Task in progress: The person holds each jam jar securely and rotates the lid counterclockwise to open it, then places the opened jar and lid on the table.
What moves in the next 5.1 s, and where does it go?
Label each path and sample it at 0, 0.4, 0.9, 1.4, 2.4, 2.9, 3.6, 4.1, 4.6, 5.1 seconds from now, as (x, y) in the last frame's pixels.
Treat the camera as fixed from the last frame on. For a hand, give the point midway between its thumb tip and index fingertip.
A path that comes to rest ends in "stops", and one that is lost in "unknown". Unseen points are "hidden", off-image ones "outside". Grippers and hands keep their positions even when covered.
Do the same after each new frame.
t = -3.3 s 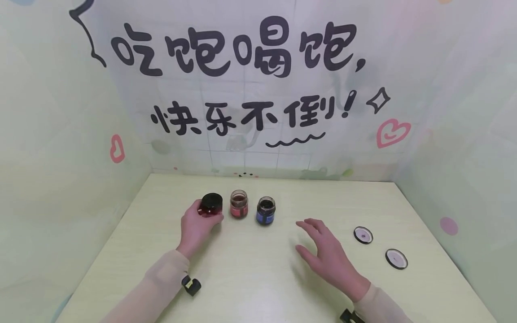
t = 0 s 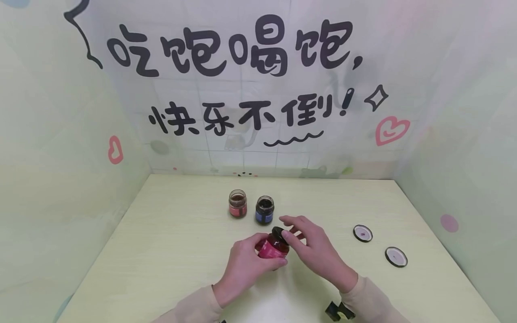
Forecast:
jam jar with magenta label: (273, 248) (275, 251) (276, 254) (276, 255) (275, 257) (275, 258) (275, 260) stops
black jar lid with white inside: (280, 236) (284, 238) (285, 241) (285, 241) (284, 244) (284, 244) (284, 246) stops
left hand: (274, 248) (276, 250) (277, 254) (276, 257) (276, 260) (276, 261) (276, 261) (276, 263) stops
right hand: (274, 225) (271, 233) (271, 240) (270, 241) (266, 247) (266, 250) (268, 251) stops

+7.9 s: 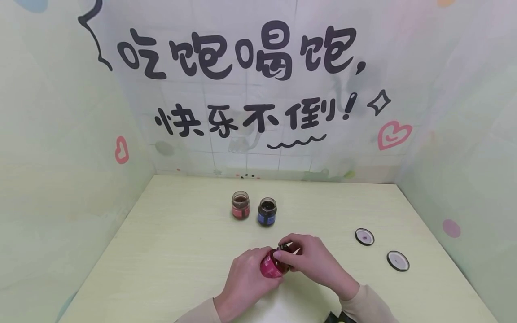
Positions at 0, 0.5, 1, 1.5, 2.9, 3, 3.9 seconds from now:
jam jar with magenta label: (274, 263) (272, 262) (269, 260) (266, 256) (246, 242) (245, 242) (233, 235)
black jar lid with white inside: (285, 251) (286, 251) (287, 250) (290, 249) (312, 253) (314, 256) (335, 260)
left hand: (272, 265) (270, 265) (266, 262) (261, 259) (243, 244) (241, 243) (230, 236)
right hand: (269, 252) (269, 251) (271, 251) (273, 250) (296, 256) (299, 257) (321, 262)

